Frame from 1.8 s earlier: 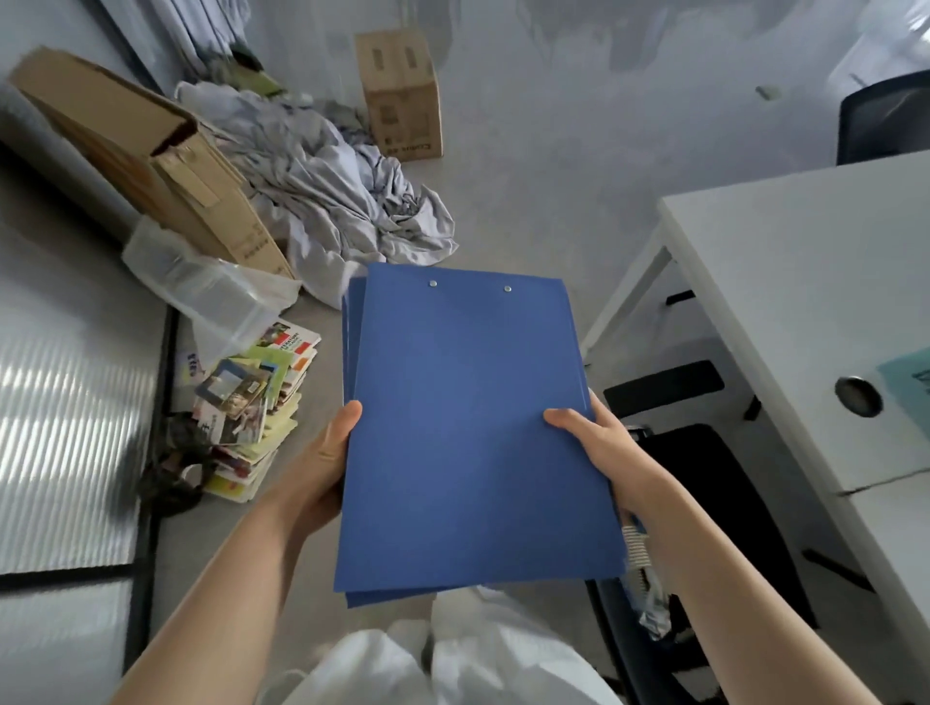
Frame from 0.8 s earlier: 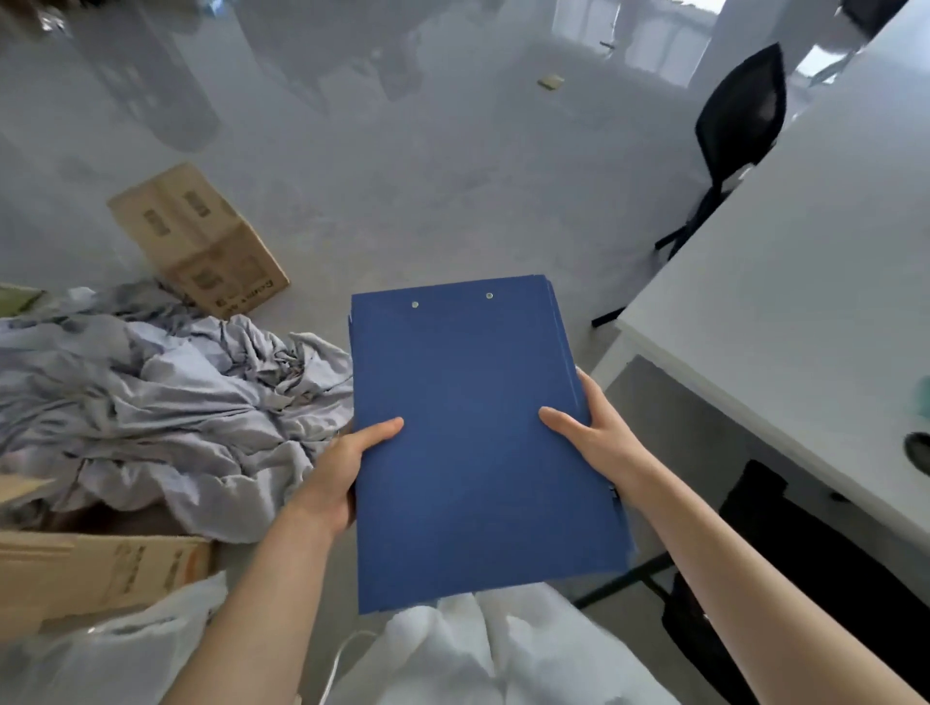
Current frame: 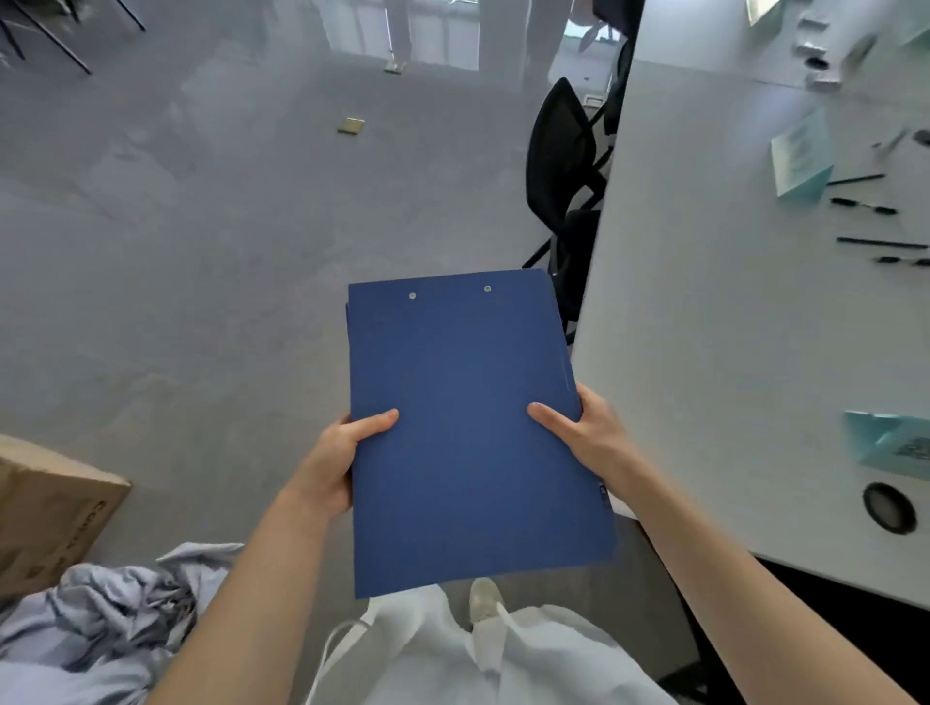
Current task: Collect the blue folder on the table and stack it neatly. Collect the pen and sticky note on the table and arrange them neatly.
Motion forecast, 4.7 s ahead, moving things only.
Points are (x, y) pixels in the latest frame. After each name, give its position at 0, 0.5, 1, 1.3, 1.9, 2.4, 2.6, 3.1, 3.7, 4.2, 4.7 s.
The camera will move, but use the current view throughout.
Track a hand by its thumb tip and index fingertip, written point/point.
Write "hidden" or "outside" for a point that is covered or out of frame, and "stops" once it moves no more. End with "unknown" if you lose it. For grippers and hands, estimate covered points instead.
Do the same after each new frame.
stack of blue folders: (468, 429) (498, 283) (679, 254) (752, 244) (761, 277) (761, 282) (761, 289) (705, 365) (706, 376) (703, 372) (704, 334)
left hand: (402, 419)/(407, 409) (456, 275)/(462, 268) (609, 259)/(620, 242) (656, 262)/(685, 231) (654, 275)/(697, 253) (671, 287)/(696, 267) (672, 286)/(704, 270) (679, 337)/(691, 338) (678, 346)/(689, 346) (681, 328)/(688, 328) (670, 215)/(679, 220)
right hand: (531, 405)/(535, 388) (556, 311)/(579, 306) (698, 320)/(743, 329) (738, 345)/(807, 327) (707, 360)/(758, 360) (727, 347)/(779, 360) (733, 353)/(793, 371) (697, 415)/(701, 442) (694, 425)/(701, 447) (708, 437)/(721, 484) (733, 292)/(766, 314)

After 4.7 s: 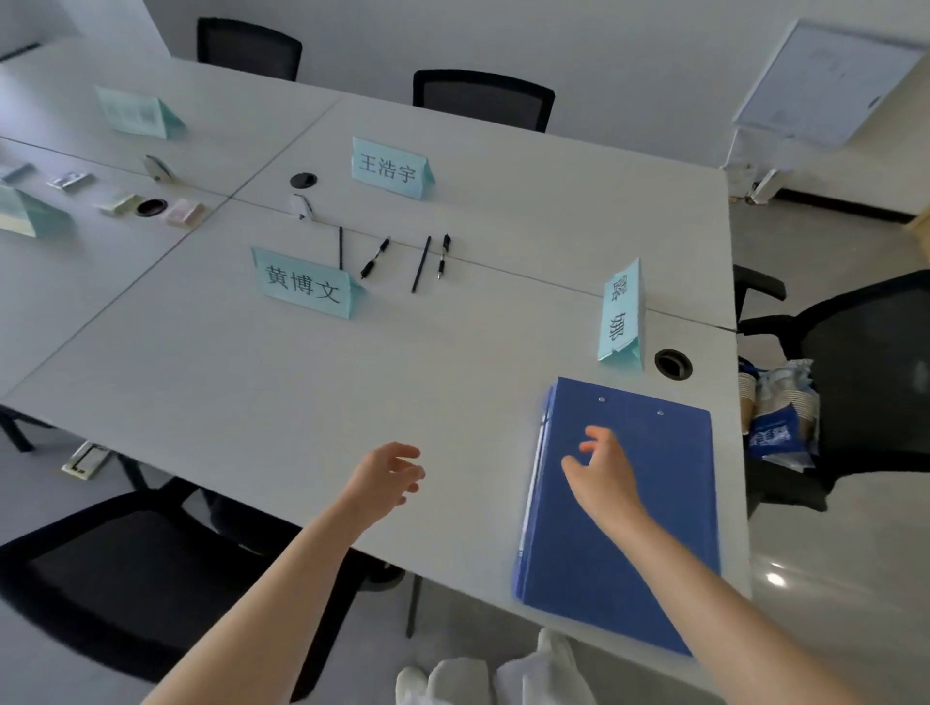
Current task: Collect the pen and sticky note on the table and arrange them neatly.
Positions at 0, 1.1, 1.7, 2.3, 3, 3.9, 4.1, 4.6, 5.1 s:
dark green pencil: (421, 265) (425, 250) (363, 222) (339, 234) (243, 270) outside outside outside outside
dark green pencil: (340, 249) (340, 249) (340, 249) (341, 242) (249, 272) outside outside outside outside
black click pen: (443, 256) (443, 256) (428, 236) (388, 240) (334, 254) outside outside outside outside
black click pen: (375, 257) (375, 257) (375, 257) (384, 261) (327, 252) outside outside outside outside
left hand: (413, 474)/(417, 461) (416, 260)/(413, 257) (361, 237)/(359, 234) (337, 251)/(335, 249) (248, 290)/(247, 285) outside outside outside outside
right hand: (572, 458)/(588, 429) (448, 243)/(452, 250) (428, 243)/(436, 243) (381, 249)/(388, 253) (323, 272)/(325, 274) outside outside outside outside

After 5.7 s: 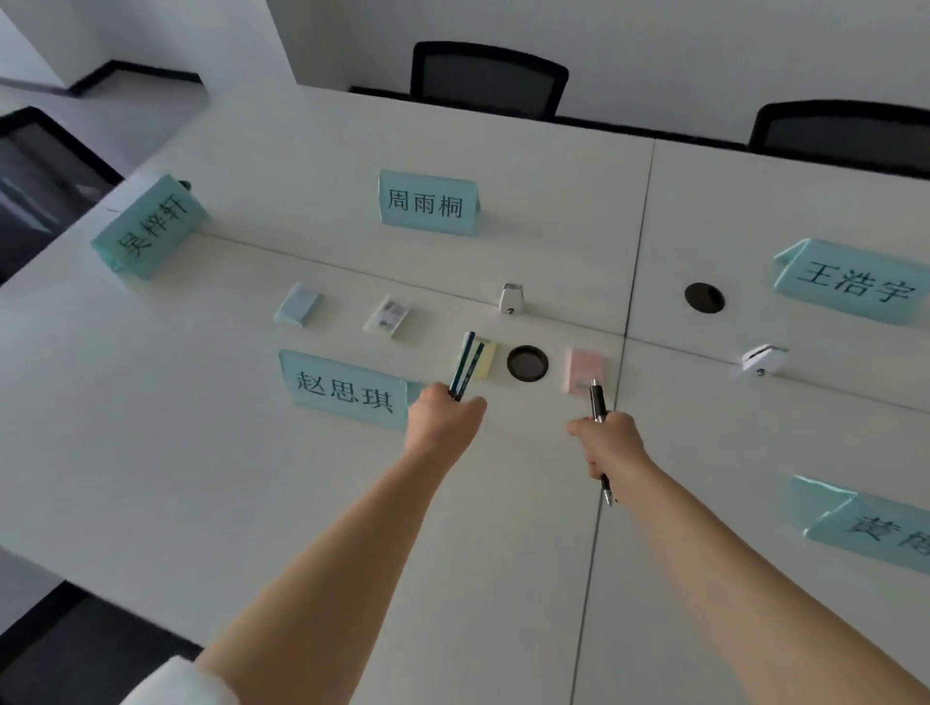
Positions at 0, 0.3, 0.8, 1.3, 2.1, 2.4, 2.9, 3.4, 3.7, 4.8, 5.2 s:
dark green pencil: (461, 371) (478, 334) (480, 342) (363, 286) (302, 293) (308, 294) (264, 277) (280, 441) (285, 594) outside outside
dark green pencil: (468, 374) (482, 329) (484, 341) (366, 279) (304, 289) (309, 289) (267, 270) (277, 434) (283, 597) outside outside
black click pen: (600, 411) (606, 358) (595, 361) (473, 313) (413, 302) (407, 303) (417, 304) (422, 410) (450, 579) outside outside
black click pen: (596, 407) (603, 350) (589, 354) (464, 309) (396, 302) (391, 305) (404, 305) (410, 409) (436, 586) outside hidden
yellow sticky note pad: (481, 359) (481, 359) (488, 355) (376, 299) (303, 300) (307, 303) (268, 279) (286, 449) (285, 629) outside outside
pink sticky note pad: (584, 371) (584, 371) (577, 374) (453, 323) (386, 306) (382, 312) (388, 305) (385, 411) (407, 599) hidden hidden
blue sticky note pad: (298, 304) (298, 304) (298, 304) (298, 304) (298, 304) (314, 306) (276, 289) (305, 470) (305, 661) outside outside
green sticky note pad: (388, 315) (388, 315) (388, 315) (388, 315) (388, 315) (372, 333) (388, 337) (392, 465) (409, 684) hidden hidden
left hand: (469, 407)/(461, 415) (491, 351)/(466, 353) (498, 356)/(459, 352) (393, 289)/(371, 319) (314, 301)/(285, 294) (314, 307)/(290, 296) (278, 280)/(262, 311) (303, 439)/(313, 469) (312, 623)/(303, 668) outside outside
right hand: (572, 432)/(584, 432) (586, 369)/(608, 372) (571, 372)/(611, 370) (447, 312)/(468, 333) (386, 308)/(419, 306) (377, 318)/(413, 306) (369, 309)/(407, 324) (376, 424)/(394, 459) (393, 626)/(414, 667) unknown

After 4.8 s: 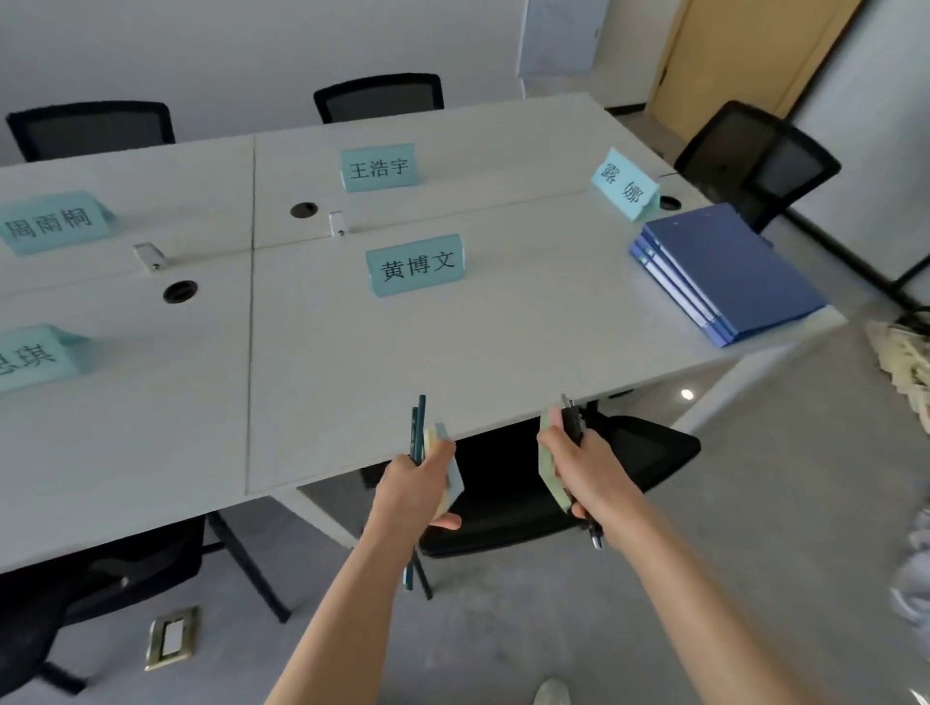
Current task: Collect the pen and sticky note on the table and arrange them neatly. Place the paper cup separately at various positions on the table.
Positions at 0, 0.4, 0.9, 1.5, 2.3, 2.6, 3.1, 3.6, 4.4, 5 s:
dark green pencil: (414, 443) (552, 391) (579, 338) (574, 320) (566, 316) (585, 299) (656, 313) stops
dark green pencil: (420, 440) (557, 387) (582, 335) (579, 319) (565, 314) (588, 299) (656, 310) stops
black click pen: (575, 427) (701, 387) (674, 310) (634, 303) (630, 300) (653, 285) (665, 293) (673, 287) (673, 287) hidden
black click pen: (568, 424) (692, 386) (667, 312) (627, 306) (624, 304) (646, 290) (661, 302) (663, 299) (663, 299) hidden
yellow sticky note pad: (433, 454) (591, 405) (610, 336) (600, 311) (602, 308) stops
pink sticky note pad: (555, 420) (690, 378) (666, 305) (633, 304) stops
blue sticky note pad: (452, 472) (611, 410) (625, 339) (604, 305) (617, 311) (619, 313) (619, 313) (619, 313) (619, 313) hidden
green sticky note pad: (552, 468) (693, 423) (679, 334) (640, 325) (630, 325) hidden hidden hidden hidden hidden
left hand: (446, 439)/(442, 479) (602, 385)/(581, 410) (617, 317)/(603, 347) (604, 309)/(583, 321) (609, 302)/(578, 314) (607, 286)/(614, 296) (664, 292)/(672, 284) (666, 297)/(660, 299) (836, 230)/(829, 228) (765, 192)/(751, 194)
right hand: (542, 436)/(559, 467) (684, 387)/(715, 406) (667, 310)/(681, 315) (633, 304)/(641, 300) (634, 295)/(643, 299) (666, 279)/(662, 284) (679, 270)/(683, 269) (722, 266)/(708, 269) (877, 220)/(869, 222) (775, 172)/(764, 176)

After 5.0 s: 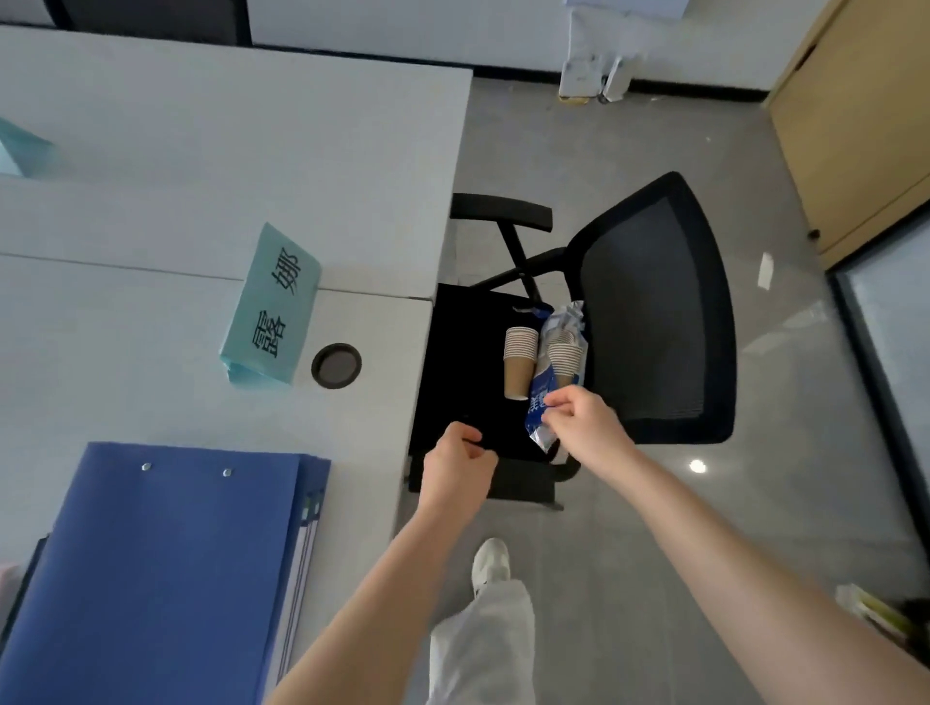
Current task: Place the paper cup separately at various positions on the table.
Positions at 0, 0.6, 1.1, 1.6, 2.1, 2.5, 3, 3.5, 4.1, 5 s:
stack of brown paper cups: (519, 362) (519, 362) (521, 358) (526, 345) (512, 345) (441, 374) (346, 437) (343, 452) outside outside
brown paper cup: hidden hidden hidden hidden hidden (449, 291) (379, 278) (382, 286) (360, 355) hidden
left hand: (485, 448)/(477, 430) (517, 372)/(489, 359) (532, 385)/(500, 358) (539, 378)/(510, 317) (537, 377)/(485, 293) (476, 405)/(409, 318) (356, 415)/(257, 404) (350, 423)/(240, 434) outside outside
right hand: (548, 410)/(543, 399) (530, 320)/(525, 313) (529, 332)/(528, 337) (534, 312)/(526, 322) (521, 307)/(507, 310) (456, 304)/(451, 297) (399, 278)/(396, 289) (394, 317)/(383, 309) (217, 702)/outside outside

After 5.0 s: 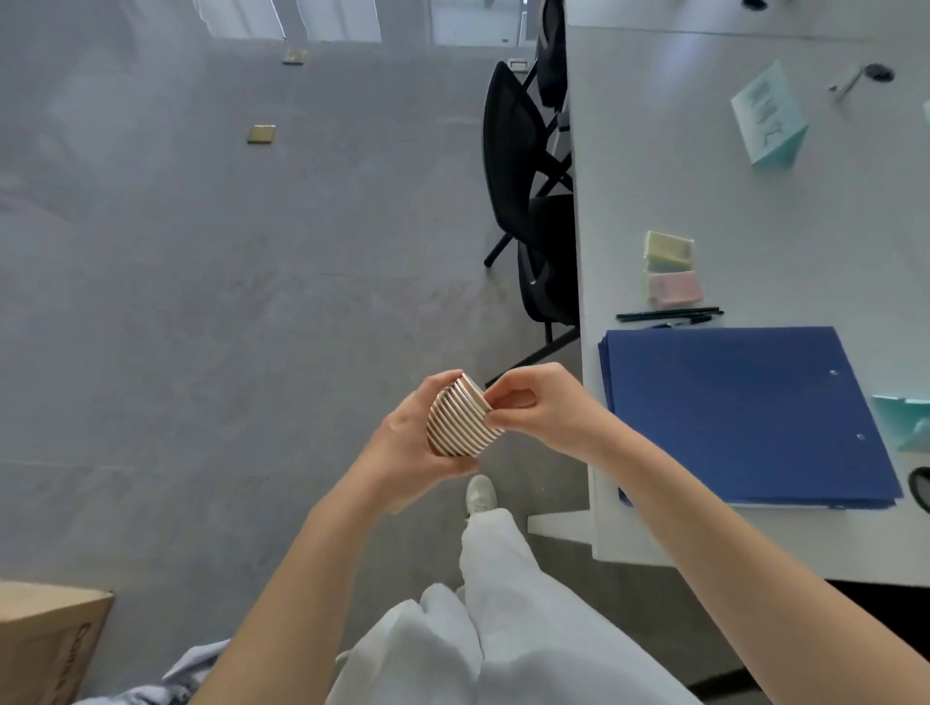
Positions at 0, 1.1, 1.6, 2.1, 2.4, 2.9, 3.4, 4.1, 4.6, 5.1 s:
stack of brown paper cups: (455, 426) (420, 88) (495, 40) (554, 29) (556, 22) outside outside outside outside outside
brown paper cup: hidden (474, 140) (596, 143) (658, 186) (665, 195) (665, 195) (665, 195) hidden hidden hidden
left hand: (477, 467)/(466, 374) (421, 112)/(442, 59) (501, 56)/(523, 12) (558, 44)/(583, 7) (559, 35)/outside outside outside outside outside outside
right hand: (488, 421)/(478, 406) (462, 72)/(467, 69) (595, 76)/(596, 79) (649, 127)/(646, 131) (633, 60)/(633, 62) outside outside outside outside outside

